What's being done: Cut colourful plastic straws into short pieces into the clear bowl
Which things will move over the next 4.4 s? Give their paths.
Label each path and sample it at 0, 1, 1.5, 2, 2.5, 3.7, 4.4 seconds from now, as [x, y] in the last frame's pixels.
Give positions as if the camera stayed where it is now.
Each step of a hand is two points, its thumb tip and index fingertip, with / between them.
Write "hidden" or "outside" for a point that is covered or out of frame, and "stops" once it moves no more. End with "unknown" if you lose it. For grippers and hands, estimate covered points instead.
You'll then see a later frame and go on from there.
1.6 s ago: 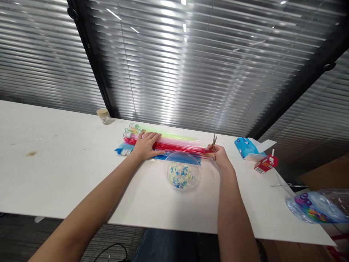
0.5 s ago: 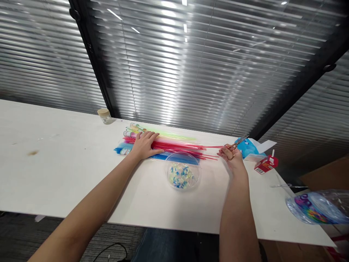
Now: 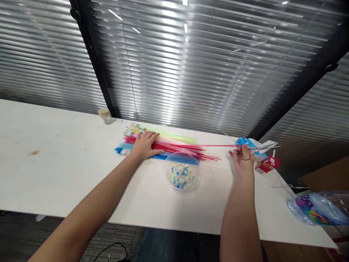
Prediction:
rose-gold scissors: [256, 149] [233, 143] [227, 149] [223, 151] [236, 145] [290, 162] [201, 146]
red plastic straw: [199, 146] [183, 147] [183, 151] [180, 151] [185, 148] [231, 122] [156, 126]
pale green plastic straw: [225, 134] [198, 120] [197, 121] [196, 122] [206, 119] [305, 122] [183, 126]
left hand: [164, 149]/[160, 135] [167, 147]/[171, 144] [170, 150]/[173, 140] unknown
right hand: [244, 144]/[242, 148] [218, 147]/[223, 147] [216, 155]/[219, 156] [213, 158]/[216, 156] [222, 149]/[224, 150] [270, 148]/[272, 153] [189, 151]/[193, 151]

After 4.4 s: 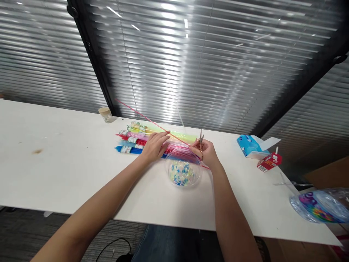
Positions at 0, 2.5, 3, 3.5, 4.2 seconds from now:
rose-gold scissors: [201, 143] hidden [312, 204] [204, 160] [198, 163]
red plastic straw: [155, 124] [136, 142] [139, 143] [144, 145] [137, 153]
left hand: [167, 144]/[172, 136] [155, 146]/[163, 142] [157, 147]/[163, 142] [157, 149]/[165, 144] [164, 156]/[165, 156]

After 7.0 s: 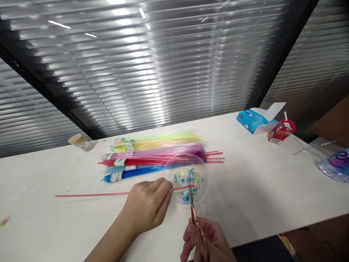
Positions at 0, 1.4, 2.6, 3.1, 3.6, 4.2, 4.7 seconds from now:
rose-gold scissors: [193, 209] [188, 209] [189, 209] [185, 210] [185, 210] [210, 200] [203, 187]
red plastic straw: [125, 194] [116, 193] [117, 193] [117, 194] [116, 195] [127, 193] [133, 195]
pale green plastic straw: [125, 196] [118, 197] [118, 196] [120, 196] [119, 198] hidden hidden
left hand: [169, 189]/[169, 196] [171, 190]/[169, 193] [171, 190]/[171, 190] [172, 193]/[173, 195] [173, 192]/[173, 195] [177, 198]/[177, 199] [177, 198]/[177, 191]
right hand: [188, 218]/[184, 242] [189, 218]/[178, 243] [185, 217]/[177, 242] [179, 219]/[175, 242] [178, 220]/[177, 245] [193, 206]/[192, 216] [189, 190]/[191, 204]

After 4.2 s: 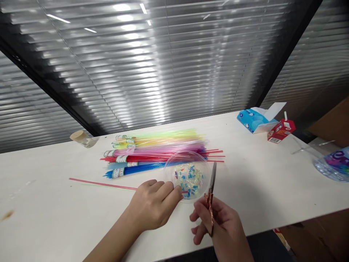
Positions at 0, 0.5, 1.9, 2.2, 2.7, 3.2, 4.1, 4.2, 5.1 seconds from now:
rose-gold scissors: [210, 195] [204, 183] [149, 177] [153, 179] [195, 212] [198, 207] [195, 205] [195, 204] [195, 208]
red plastic straw: [130, 188] [137, 189] [139, 192] [138, 192] [127, 189] [128, 191] [122, 194] [122, 194] [125, 193]
left hand: [178, 193]/[178, 194] [178, 193]/[179, 186] [148, 180]/[156, 176] [147, 185]/[159, 178] [172, 183]/[167, 187] [180, 188]/[174, 191] [179, 187]/[172, 190] [179, 187]/[172, 191] [181, 189]/[174, 193]
right hand: [194, 200]/[193, 211] [191, 185]/[192, 199] [164, 183]/[161, 184] [161, 192]/[160, 176] [190, 232]/[190, 240] [191, 218]/[191, 231] [187, 214]/[189, 229] [187, 213]/[188, 229] [190, 214]/[189, 230]

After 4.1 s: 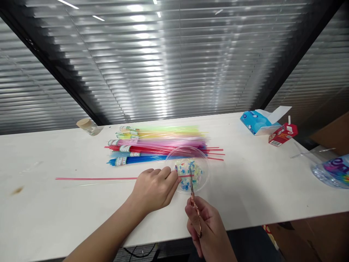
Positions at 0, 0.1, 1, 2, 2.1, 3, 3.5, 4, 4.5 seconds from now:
rose-gold scissors: [193, 194] [192, 194] [192, 197] [191, 194] [191, 194] [187, 199] [188, 196] [189, 195] [200, 196]
left hand: [179, 177]/[172, 180] [179, 177]/[172, 181] [180, 179]/[173, 183] [181, 179]/[173, 184] [181, 179]/[172, 184] [182, 180]/[173, 185] [182, 181]/[174, 186] [173, 182]/[177, 181] [174, 183]/[178, 182]
right hand: [185, 201]/[185, 216] [185, 200]/[184, 216] [187, 201]/[185, 217] [185, 201]/[186, 215] [184, 201]/[184, 215] [183, 205]/[183, 221] [180, 203]/[183, 219] [182, 202]/[184, 215] [189, 197]/[189, 209]

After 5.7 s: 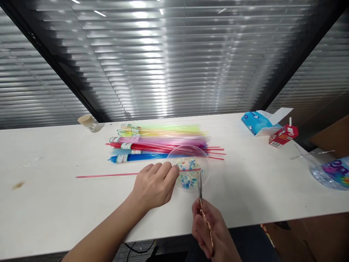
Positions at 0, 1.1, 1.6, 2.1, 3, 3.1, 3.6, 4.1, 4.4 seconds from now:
rose-gold scissors: [201, 200] [200, 195] [198, 194] [197, 194] [198, 195] [198, 195] [197, 193] [195, 198] [194, 196]
left hand: [175, 172]/[174, 173] [176, 178]/[174, 181] stops
right hand: [196, 214]/[195, 225] [193, 201]/[196, 214] [191, 199]/[193, 213] [188, 197]/[190, 214] [190, 198]/[192, 215] [192, 198]/[193, 215] [189, 197]/[193, 213] [186, 203]/[191, 219] [186, 199]/[191, 217]

